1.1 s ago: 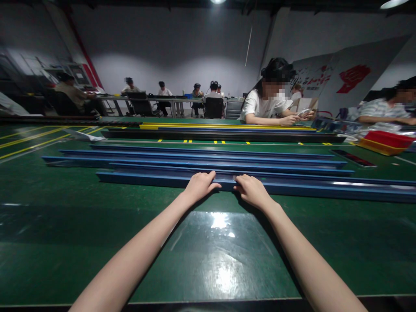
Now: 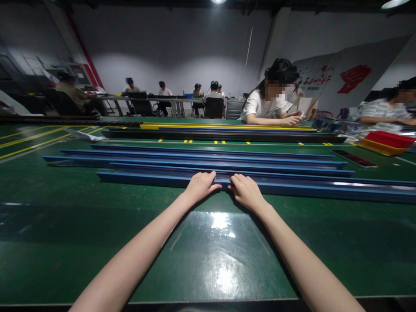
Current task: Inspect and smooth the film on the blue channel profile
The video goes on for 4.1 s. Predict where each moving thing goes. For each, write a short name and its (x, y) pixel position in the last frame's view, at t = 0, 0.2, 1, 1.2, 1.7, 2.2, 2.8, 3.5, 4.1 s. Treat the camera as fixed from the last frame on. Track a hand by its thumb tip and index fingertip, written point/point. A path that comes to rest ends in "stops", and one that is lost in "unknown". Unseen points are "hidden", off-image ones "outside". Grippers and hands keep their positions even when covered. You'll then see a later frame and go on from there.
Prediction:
long blue channel profile: (266, 184) (268, 184) (277, 184) (278, 184) (277, 184) (280, 184) stops
right hand: (230, 186)/(231, 186) (232, 186)/(233, 186) (245, 186)/(248, 187) (246, 186)/(249, 187) (233, 185)/(238, 185) (239, 184)/(244, 185) (243, 184)/(249, 185) (242, 185)/(247, 185) (234, 185)/(240, 184)

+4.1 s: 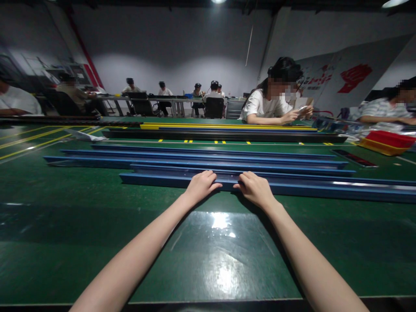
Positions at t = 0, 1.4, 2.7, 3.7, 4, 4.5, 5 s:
right hand: (235, 185)/(240, 184) (244, 184)/(249, 185) (239, 188)/(237, 182) (239, 187)/(236, 179) (238, 187)/(238, 182) (237, 185)/(241, 185) (237, 184)/(241, 186)

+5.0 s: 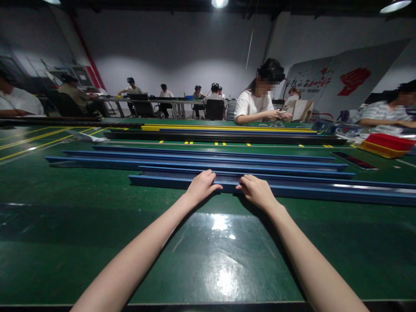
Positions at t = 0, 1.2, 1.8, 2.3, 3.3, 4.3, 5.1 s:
long blue channel profile: (290, 187) (294, 188) (295, 189) (295, 188) (297, 188) (291, 187) (278, 185)
left hand: (222, 187)/(213, 185) (221, 188)/(214, 184) (222, 188)/(214, 185) (222, 189)/(215, 184) (223, 190)/(215, 185) (212, 188)/(208, 186) (192, 186)/(186, 182)
right hand: (237, 185)/(241, 187) (248, 186)/(252, 188) (234, 187)/(239, 188) (236, 186)/(241, 188) (242, 187)/(249, 190) (233, 188)/(235, 188) (221, 186)/(222, 186)

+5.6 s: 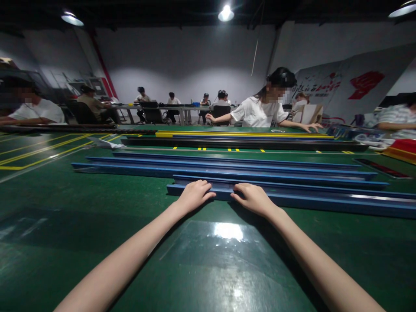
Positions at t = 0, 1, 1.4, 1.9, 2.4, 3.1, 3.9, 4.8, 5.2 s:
long blue channel profile: (314, 198) (310, 197) (311, 198) (312, 198) (312, 198) (311, 199) (308, 197) (301, 194) (299, 194)
left hand: (215, 194)/(208, 193) (215, 194)/(210, 191) (215, 194)/(210, 192) (215, 194)/(209, 192) (215, 194)/(209, 192) (215, 194)/(209, 192) (214, 194)/(208, 192) (200, 191)/(194, 187) (201, 191)/(194, 188)

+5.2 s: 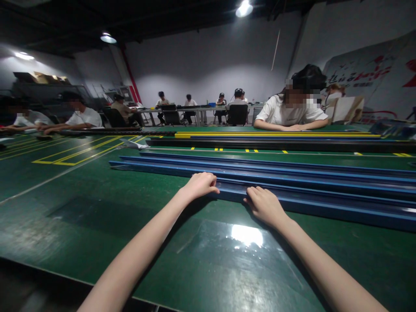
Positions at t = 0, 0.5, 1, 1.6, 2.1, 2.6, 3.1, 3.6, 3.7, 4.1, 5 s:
long blue channel profile: (332, 203) (336, 204) (336, 204) (335, 203) (335, 202) (335, 203) (335, 205) (327, 203) (324, 203) (320, 201) (312, 199)
left hand: (219, 193)/(212, 189) (219, 192)/(212, 189) (219, 192)/(213, 189) (219, 192)/(212, 189) (219, 192)/(212, 189) (219, 192)/(211, 191) (211, 196)/(211, 190) (206, 194)/(200, 194) (204, 193)/(198, 193) (200, 193)/(196, 192) (193, 193)/(192, 189)
right hand: (246, 199)/(249, 200) (247, 199)/(250, 200) (246, 199)/(250, 200) (246, 198)/(249, 200) (246, 199)/(249, 199) (246, 199)/(249, 199) (245, 199)/(250, 199) (241, 198)/(244, 197) (240, 197)/(243, 198) (231, 196)/(234, 194) (220, 194)/(224, 195)

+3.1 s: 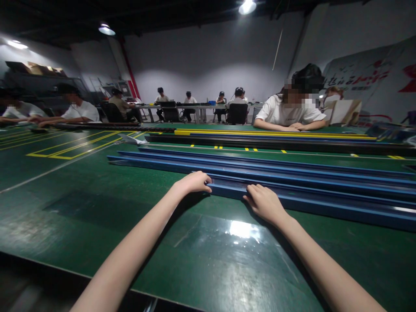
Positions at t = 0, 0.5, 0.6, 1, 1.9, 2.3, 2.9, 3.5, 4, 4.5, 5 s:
long blue channel profile: (333, 203) (325, 201) (322, 200) (319, 199) (311, 197) (311, 198) (337, 204) (367, 209) (366, 209) (342, 205) (326, 204)
left hand: (211, 192)/(211, 186) (206, 190)/(200, 190) (203, 189)/(197, 189) (200, 189)/(196, 188) (193, 189)/(192, 185) (195, 189)/(195, 184) (232, 180)/(229, 180) (274, 185)/(266, 186) (274, 184)/(264, 185) (245, 180)/(239, 183) (261, 184)/(253, 185)
right hand: (245, 196)/(249, 196) (241, 195)/(243, 194) (239, 194)/(243, 195) (231, 193)/(234, 191) (220, 191)/(224, 192) (220, 191)/(223, 191) (248, 194)/(252, 196) (291, 187)/(288, 188) (290, 189)/(290, 188) (304, 190)/(306, 194) (302, 189)/(301, 195)

